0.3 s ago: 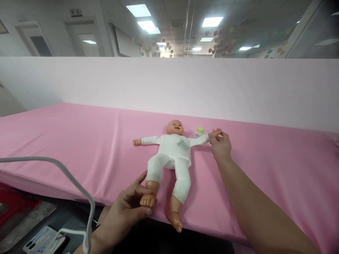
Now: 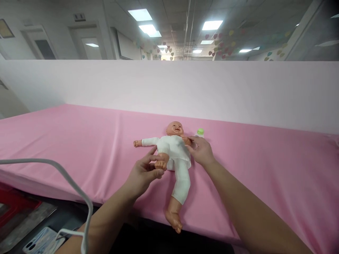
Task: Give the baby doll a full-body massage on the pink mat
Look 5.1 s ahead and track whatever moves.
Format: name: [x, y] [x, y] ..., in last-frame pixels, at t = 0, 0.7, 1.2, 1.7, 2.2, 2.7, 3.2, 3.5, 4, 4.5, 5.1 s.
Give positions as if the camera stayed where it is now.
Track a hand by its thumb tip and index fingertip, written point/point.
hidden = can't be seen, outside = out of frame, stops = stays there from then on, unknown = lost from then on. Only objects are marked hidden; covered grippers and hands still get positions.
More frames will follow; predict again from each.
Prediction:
left hand: [165, 172]/[163, 162] [163, 181]/[163, 170] [152, 204]/[153, 190] [167, 170]/[165, 160] [170, 164]/[169, 154] [155, 207]/[154, 194] [157, 196]/[157, 186] [168, 177]/[167, 170] [175, 169]/[173, 159] [157, 204]/[157, 193] [165, 183]/[163, 172]
right hand: [187, 145]/[186, 139] [203, 136]/[209, 133] [209, 142]/[215, 140] [186, 146]/[183, 139] [183, 149]/[179, 143] [207, 141]/[212, 139] [198, 140]/[204, 134] [183, 151]/[179, 147] [183, 150]/[180, 145] [207, 140]/[213, 138] [196, 139]/[201, 129]

